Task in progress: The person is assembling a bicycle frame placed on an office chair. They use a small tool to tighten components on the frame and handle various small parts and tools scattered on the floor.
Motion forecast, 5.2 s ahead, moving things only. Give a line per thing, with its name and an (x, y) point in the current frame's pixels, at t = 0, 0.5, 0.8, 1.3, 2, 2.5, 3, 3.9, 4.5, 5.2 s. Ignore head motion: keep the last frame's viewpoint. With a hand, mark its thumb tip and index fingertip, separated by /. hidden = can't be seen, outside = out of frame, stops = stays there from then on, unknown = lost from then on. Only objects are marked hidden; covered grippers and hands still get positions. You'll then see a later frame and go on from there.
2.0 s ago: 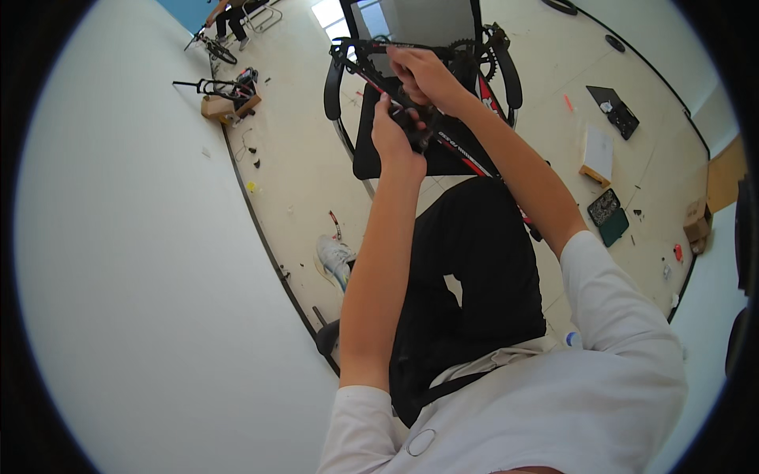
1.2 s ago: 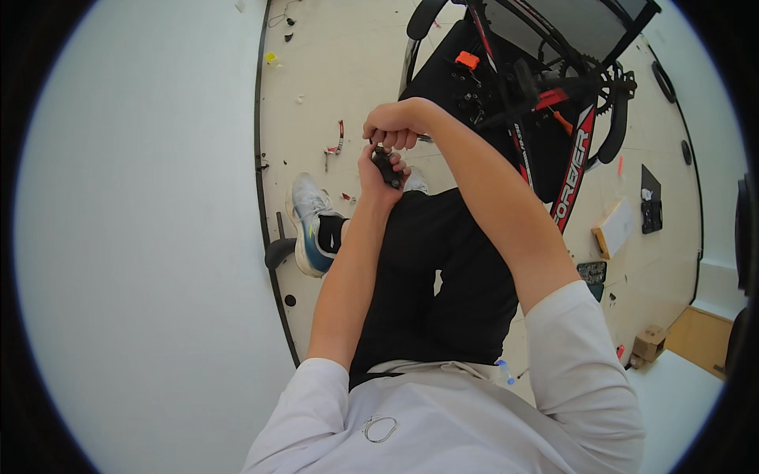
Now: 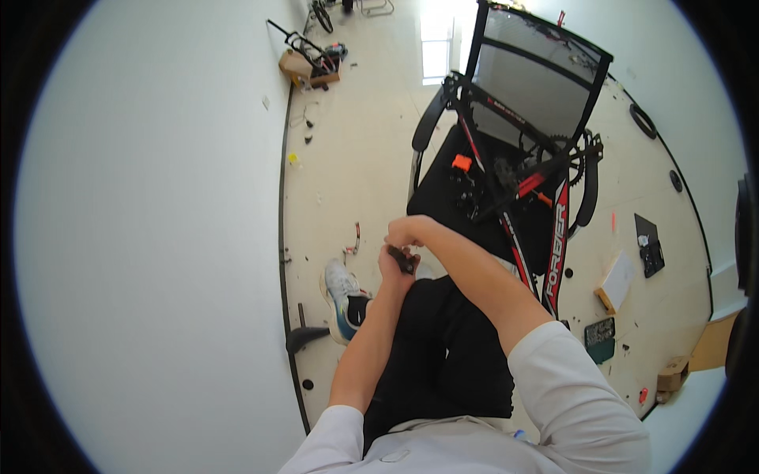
small black bicycle component: (401, 260) (452, 202) (504, 256) (479, 278) (524, 306) (543, 303) (492, 293) (529, 294) (476, 295) (512, 297)
hex key: hidden hidden hidden hidden (538, 331) (527, 315) (514, 297) hidden hidden hidden
left hand: (390, 239)/(399, 242) (440, 176)/(455, 185) (490, 228)/(503, 239) (473, 245)/(481, 260) (543, 285)/(535, 296) (556, 275)/(554, 290) (503, 269)/(500, 282) (540, 274)/(534, 287) (489, 269)/(484, 282) (525, 277)/(519, 292)
right hand: (392, 244)/(403, 248) (454, 196)/(445, 183) (502, 244)/(499, 237) (483, 257)/(483, 262) (540, 295)/(539, 314) (559, 292)/(566, 307) (508, 281)/(523, 289) (540, 286)/(555, 295) (489, 283)/(502, 294) (523, 295)/(520, 303)

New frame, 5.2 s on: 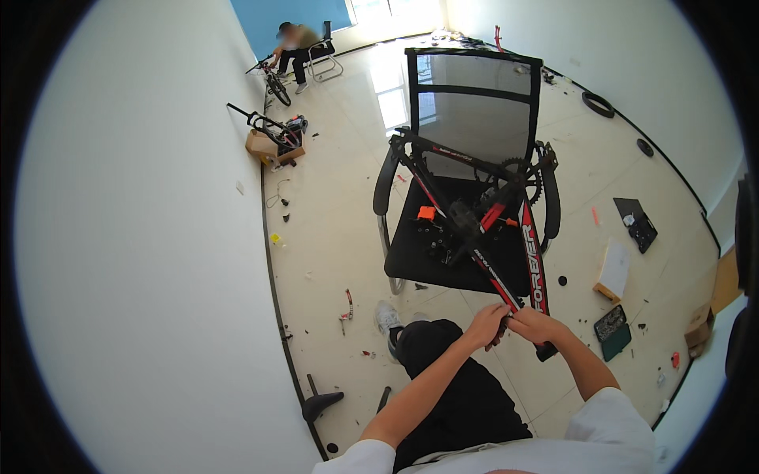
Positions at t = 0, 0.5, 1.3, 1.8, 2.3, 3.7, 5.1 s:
small black bicycle component: (499, 328) (494, 331) (479, 341) (478, 346) (487, 335) (495, 323) (507, 334)
left hand: (506, 306)/(505, 321) (502, 308)/(500, 322) (494, 313)/(493, 331) (496, 320)/(491, 338) (499, 316)/(494, 331) (507, 323)/(496, 321) (512, 332)/(507, 328)
right hand: (509, 323)/(510, 331) (504, 325)/(514, 336) (490, 331)/(492, 334) (494, 338)/(501, 340) (495, 330)/(504, 341) (516, 294)/(519, 308) (516, 297)/(519, 302)

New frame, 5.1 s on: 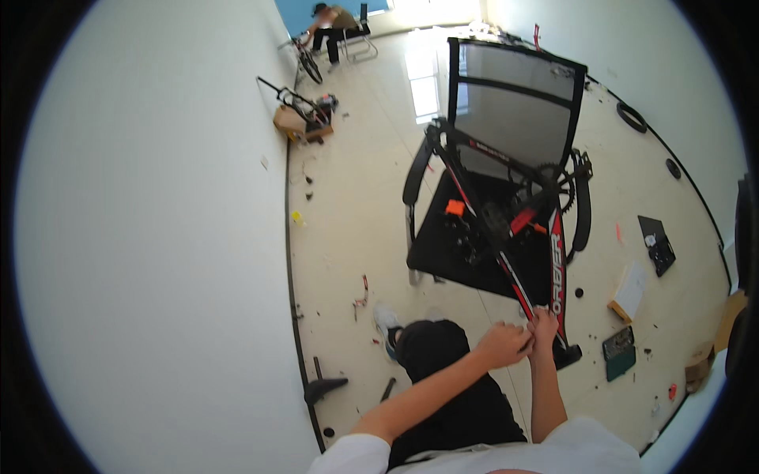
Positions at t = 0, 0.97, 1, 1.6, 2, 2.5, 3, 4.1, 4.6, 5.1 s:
small black bicycle component: (523, 344) hidden hidden (514, 323) (503, 304) (508, 327) (476, 309) (487, 286) (487, 288) (481, 286)
hex key: hidden hidden hidden (530, 328) (519, 314) (522, 336) (488, 293) hidden hidden hidden
left hand: (528, 342)/(523, 337) (529, 347)/(521, 343) (529, 346)/(521, 343) (524, 317)/(513, 328) (515, 305)/(501, 309) (517, 328)/(506, 328) (482, 287)/(480, 301) (500, 279)/(496, 290) (500, 281)/(494, 293) (494, 279)/(487, 289)
right hand: (535, 307)/(538, 312) (533, 311)/(537, 322) (533, 311)/(537, 322) (554, 290)/(554, 301) (542, 274)/(547, 292) (530, 301)/(534, 303) (483, 297)/(497, 289) (504, 289)/(498, 284) (506, 282)/(491, 290) (498, 286)/(490, 287)

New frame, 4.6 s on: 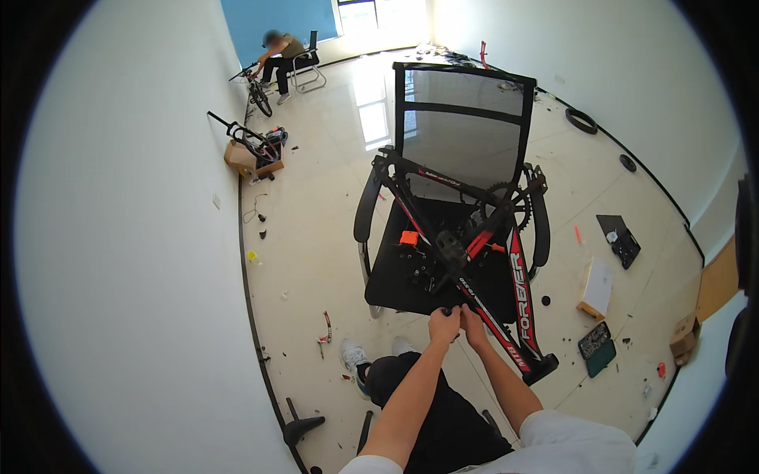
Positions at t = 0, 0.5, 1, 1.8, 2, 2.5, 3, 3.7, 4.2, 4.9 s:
small black bicycle component: (447, 313) (441, 311) (455, 313) (467, 335) (480, 347) (476, 347) (482, 348) (504, 346) (495, 346) (493, 348)
left hand: (459, 305)/(455, 317) (453, 304)/(447, 313) (465, 308)/(456, 315) (479, 338)/(469, 340) (486, 351)/(475, 346) (482, 354)/(476, 349) (487, 355)/(483, 350) (511, 349)/(502, 347) (503, 351)/(494, 349) (496, 353)/(488, 349)
right hand: (466, 304)/(452, 314) (458, 309)/(450, 311) (467, 308)/(456, 307) (473, 340)/(465, 343) (476, 346)/(469, 345) (481, 327)/(475, 325) (486, 330)/(482, 330) (522, 375)/(519, 374) (526, 374)/(524, 373) (525, 370)/(522, 379)

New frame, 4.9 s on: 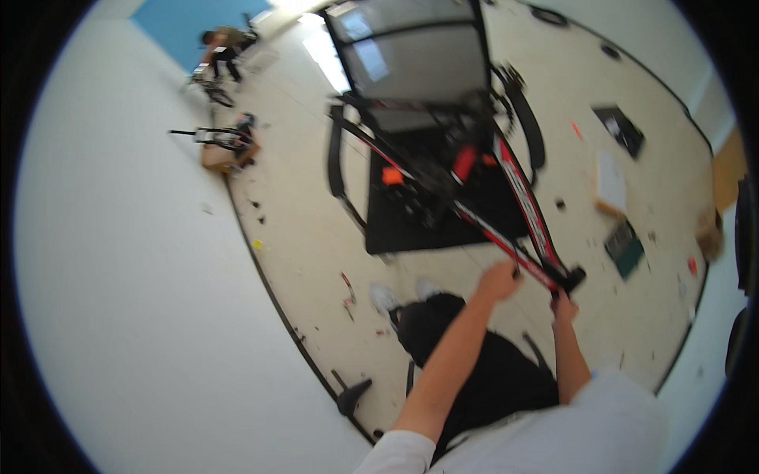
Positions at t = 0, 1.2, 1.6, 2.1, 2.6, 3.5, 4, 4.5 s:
small black bicycle component: (516, 273) (507, 281) (506, 280) (513, 283) (512, 280) (505, 283) stops
left hand: (520, 278)/(511, 274) (509, 286)/(499, 280) (507, 285)/(497, 282) (513, 285)/(506, 282) (512, 287)/(503, 282) (503, 290)/(496, 283) stops
right hand: (558, 286)/(556, 296) (514, 253)/(515, 250) (465, 207)/(463, 204) (468, 207)/(467, 205) (465, 206)/(464, 203) (462, 202)/(464, 202) stops

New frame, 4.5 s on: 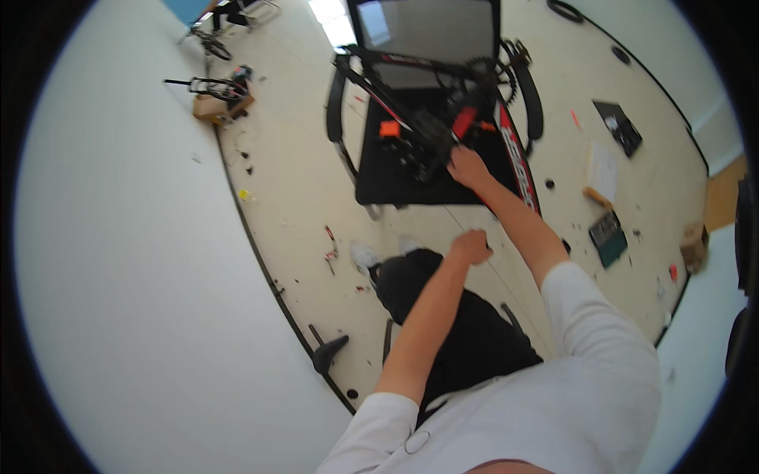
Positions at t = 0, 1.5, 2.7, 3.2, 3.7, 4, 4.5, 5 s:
long MTB frame sticker with white backing: hidden (498, 211) (465, 178) (462, 177) (464, 178) (469, 183) (482, 197) (500, 215)
right hand: (451, 163)/(454, 156) (456, 169)/(456, 163) (468, 185)/(470, 182) (459, 172)/(467, 180) (462, 177)/(468, 178) (470, 186)/(475, 187) (485, 204)/(493, 207) (509, 231)/(518, 234)

